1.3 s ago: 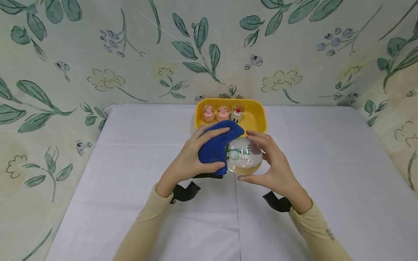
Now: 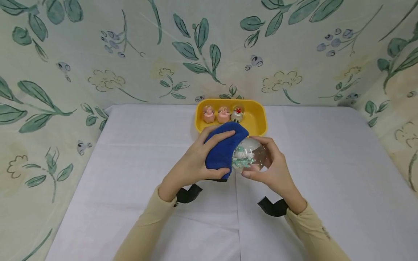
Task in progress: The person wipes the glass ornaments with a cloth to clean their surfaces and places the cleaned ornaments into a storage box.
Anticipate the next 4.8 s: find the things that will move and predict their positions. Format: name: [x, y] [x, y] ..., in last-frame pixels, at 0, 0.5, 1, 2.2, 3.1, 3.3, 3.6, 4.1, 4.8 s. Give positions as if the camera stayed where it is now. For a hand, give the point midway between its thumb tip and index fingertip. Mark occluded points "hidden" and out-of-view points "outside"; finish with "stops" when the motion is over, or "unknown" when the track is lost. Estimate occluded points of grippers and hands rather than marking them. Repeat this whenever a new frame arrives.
right hand: [250, 155] [250, 150] [249, 155] [251, 152] [249, 157] [251, 153] [251, 148] [247, 159] [252, 146]

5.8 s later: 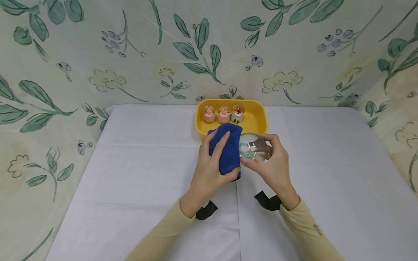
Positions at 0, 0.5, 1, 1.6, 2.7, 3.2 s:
blue cleaning cloth: [225, 150] [221, 154] [209, 161] [206, 171] [206, 175] [205, 175]
large glass globe with pink base: [251, 149] [252, 146] [257, 131] [259, 119] [252, 119] hidden
left hand: [238, 153] [232, 156] [219, 162] [217, 171] [220, 175] unknown
right hand: [253, 147] [259, 140] [266, 123] [267, 110] [258, 110] unknown

